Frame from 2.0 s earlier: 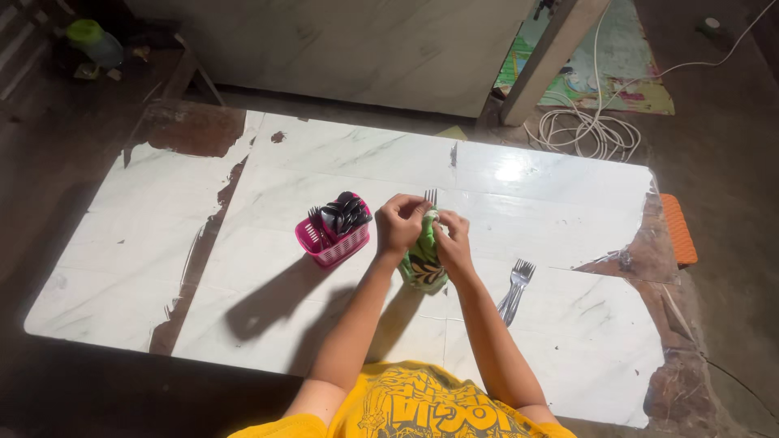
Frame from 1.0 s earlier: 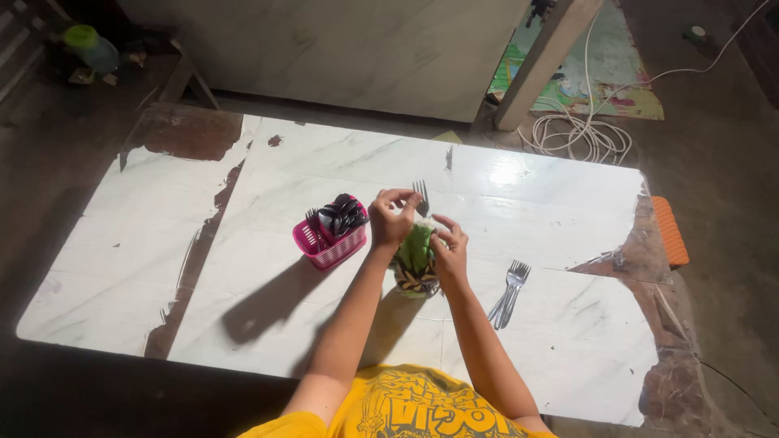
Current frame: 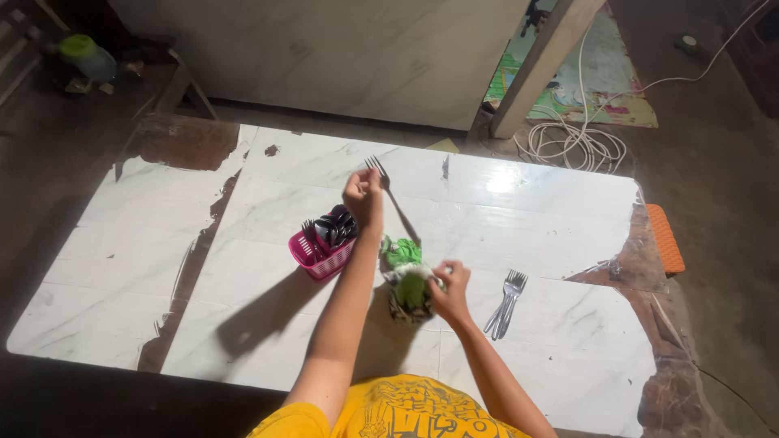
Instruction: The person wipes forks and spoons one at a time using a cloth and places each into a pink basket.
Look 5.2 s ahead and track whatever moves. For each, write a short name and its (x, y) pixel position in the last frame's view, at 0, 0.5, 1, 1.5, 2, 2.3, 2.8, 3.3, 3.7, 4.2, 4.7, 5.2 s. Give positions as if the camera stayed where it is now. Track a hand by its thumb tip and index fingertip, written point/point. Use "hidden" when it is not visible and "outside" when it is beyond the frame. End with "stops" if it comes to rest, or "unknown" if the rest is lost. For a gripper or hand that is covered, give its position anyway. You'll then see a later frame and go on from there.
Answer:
metal fork: (394, 202) (424, 231) (412, 222) (406, 215) (435, 222) (427, 226) (420, 242) (426, 232) (421, 231) (428, 230) (422, 238) (423, 223)
green patterned cloth: (410, 290) (425, 258) (410, 270) (425, 284) (424, 249) (418, 243) (426, 230) (413, 240) (411, 243) (428, 224) (447, 213) (418, 243)
left hand: (375, 171)/(378, 176) (417, 202)/(417, 205) (405, 192)/(402, 197) (387, 178)/(386, 185) (424, 233)/(416, 216) (422, 264)/(419, 254) (417, 273)/(422, 288) (422, 263)/(428, 282) (417, 266)/(425, 278) (425, 252)/(429, 268) (418, 265)/(421, 286) (422, 259)/(426, 278)
right hand: (431, 279)/(432, 277) (445, 240)/(435, 239) (422, 250)/(414, 253) (448, 265)/(439, 266) (437, 224)/(430, 219) (430, 222)/(423, 216) (437, 210)/(432, 207) (429, 211)/(425, 215) (427, 225)/(421, 217) (438, 199)/(434, 203) (465, 188)/(456, 186) (433, 227)/(425, 228)

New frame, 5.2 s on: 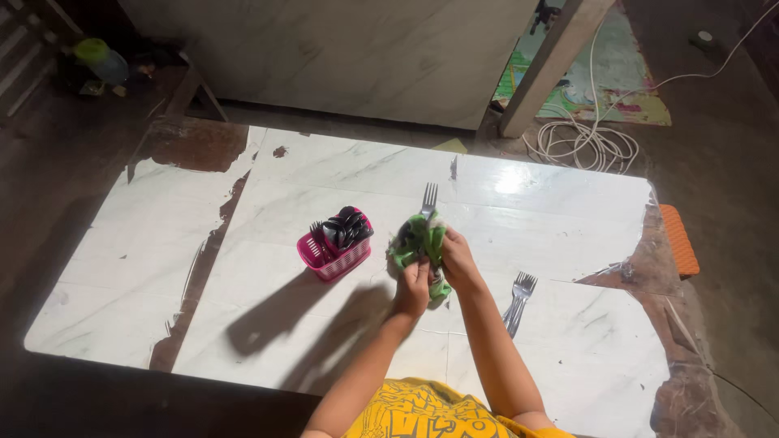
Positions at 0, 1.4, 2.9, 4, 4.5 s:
metal fork: (426, 223) (427, 239) (424, 231) (419, 250) (431, 228)
green patterned cloth: (421, 243) (416, 232) (414, 241) (436, 225) (401, 252)
left hand: (425, 259)/(430, 278) (426, 258)/(428, 278) (421, 260)/(427, 263) (413, 270)/(417, 291) (417, 271)/(425, 284)
right hand: (436, 228)/(428, 228) (435, 206)/(429, 210) (428, 222)/(424, 225) (453, 211)/(441, 212) (425, 239)/(422, 231)

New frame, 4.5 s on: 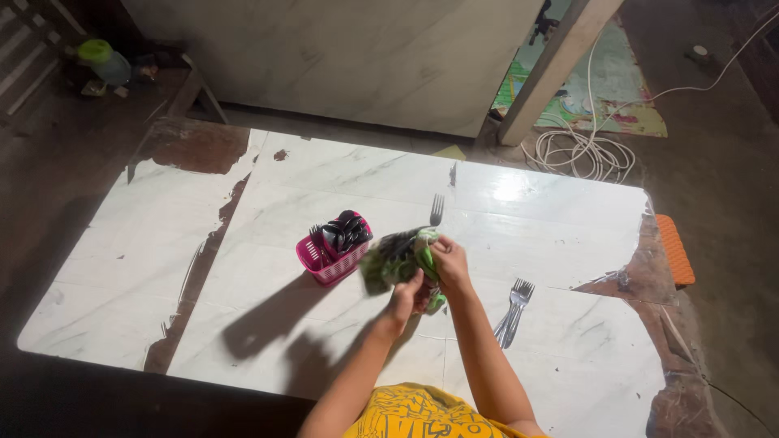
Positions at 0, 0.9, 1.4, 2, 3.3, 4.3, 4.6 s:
metal fork: (432, 234) (435, 223) (429, 216) (404, 214) (434, 230) (439, 241) (435, 241)
green patterned cloth: (402, 257) (415, 249) (421, 269) (414, 301) (418, 242) (427, 252) (426, 248)
left hand: (418, 276)/(425, 289) (424, 290)/(434, 290) (416, 250)/(413, 264) (410, 214)/(410, 212) (426, 256)/(416, 237) (425, 269)/(430, 258) (421, 267)/(426, 259)
right hand: (426, 244)/(423, 236) (433, 226)/(426, 227) (427, 239)/(419, 239) (428, 284)/(423, 282) (434, 233)/(445, 216) (440, 240)/(455, 218) (444, 233)/(456, 215)

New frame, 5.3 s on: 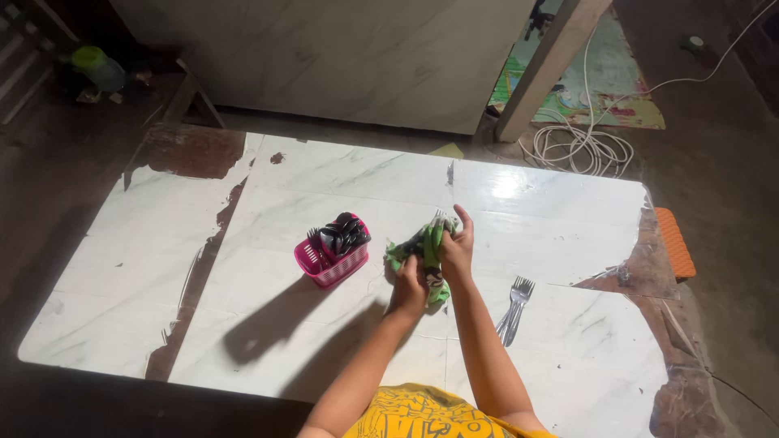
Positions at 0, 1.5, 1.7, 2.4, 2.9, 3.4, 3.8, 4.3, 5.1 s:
metal fork: (431, 241) hidden (433, 236) (421, 227) (425, 240) (431, 216) (430, 220) (416, 215) (312, 244)
green patterned cloth: (424, 246) (417, 243) (430, 236) (411, 241) (448, 211) (421, 240) (421, 255) (421, 291) (425, 305)
left hand: (424, 271)/(424, 262) (423, 265)/(429, 264) (423, 263)/(427, 265) (426, 253)/(433, 265) (427, 249)/(429, 254) (427, 235)/(427, 234) (427, 193)/(424, 194) (396, 176)/(394, 175) (300, 233)/(297, 230)
right hand: (441, 229)/(455, 209) (443, 227)/(442, 207) (450, 217)/(445, 206) (425, 232)/(420, 230) (469, 197)/(464, 189) (438, 223)/(429, 212) (436, 227)/(428, 216) (436, 285)/(427, 275) (439, 302)/(434, 299)

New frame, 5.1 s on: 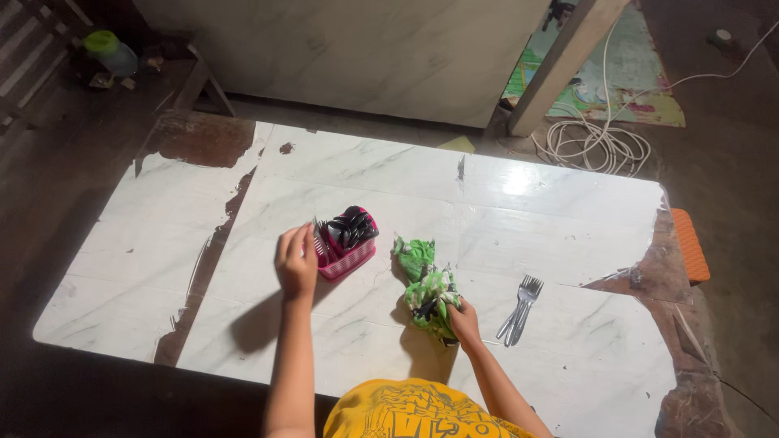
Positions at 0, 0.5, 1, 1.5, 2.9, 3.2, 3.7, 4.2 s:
green patterned cloth: (432, 303) (429, 300) (427, 292) (423, 295) (457, 270) (442, 263) (437, 254) (431, 247)
metal fork: hidden hidden hidden (503, 291) (431, 229) (428, 228) (433, 232) (441, 235)
left hand: (309, 228)/(306, 226) (344, 225)/(341, 222) (530, 310)/(519, 289) (491, 313)/(506, 299) (428, 250)/(433, 252) (427, 259)/(430, 253) (422, 266)/(430, 262) (427, 267)/(431, 259)
right hand: (446, 300)/(442, 297) (444, 301)/(440, 295) (411, 312)/(413, 299) (410, 309)/(412, 297) (478, 263)/(467, 259) (447, 253)/(458, 225) (444, 239)/(437, 232) (445, 226)/(437, 240)

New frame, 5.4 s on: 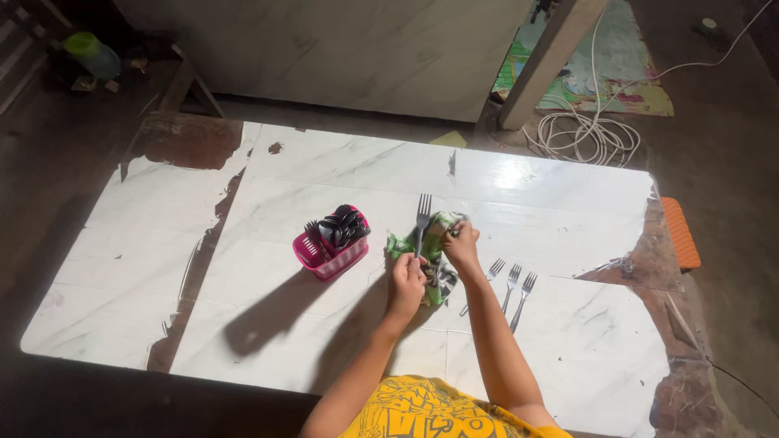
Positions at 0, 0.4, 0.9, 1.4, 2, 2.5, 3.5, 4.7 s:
green patterned cloth: (439, 249) (438, 239) (426, 251) (435, 250) (428, 242) (402, 248) (434, 217) (425, 235)
metal fork: (420, 235) (416, 235) (419, 231) (424, 236) (431, 248) (418, 244) (431, 245) (431, 240)
left hand: (417, 259)/(423, 265) (414, 260)/(420, 266) (429, 261)/(421, 255) (422, 261)/(426, 265) (427, 277)/(430, 272) (415, 270)/(422, 274) (423, 266)/(431, 271) (424, 264)/(428, 265)
right hand: (445, 227)/(454, 230) (452, 229)/(442, 233) (450, 238)/(436, 235) (461, 242)/(450, 235) (438, 233)/(444, 229) (422, 242)/(415, 244) (462, 186)/(453, 189) (444, 212)/(439, 212)

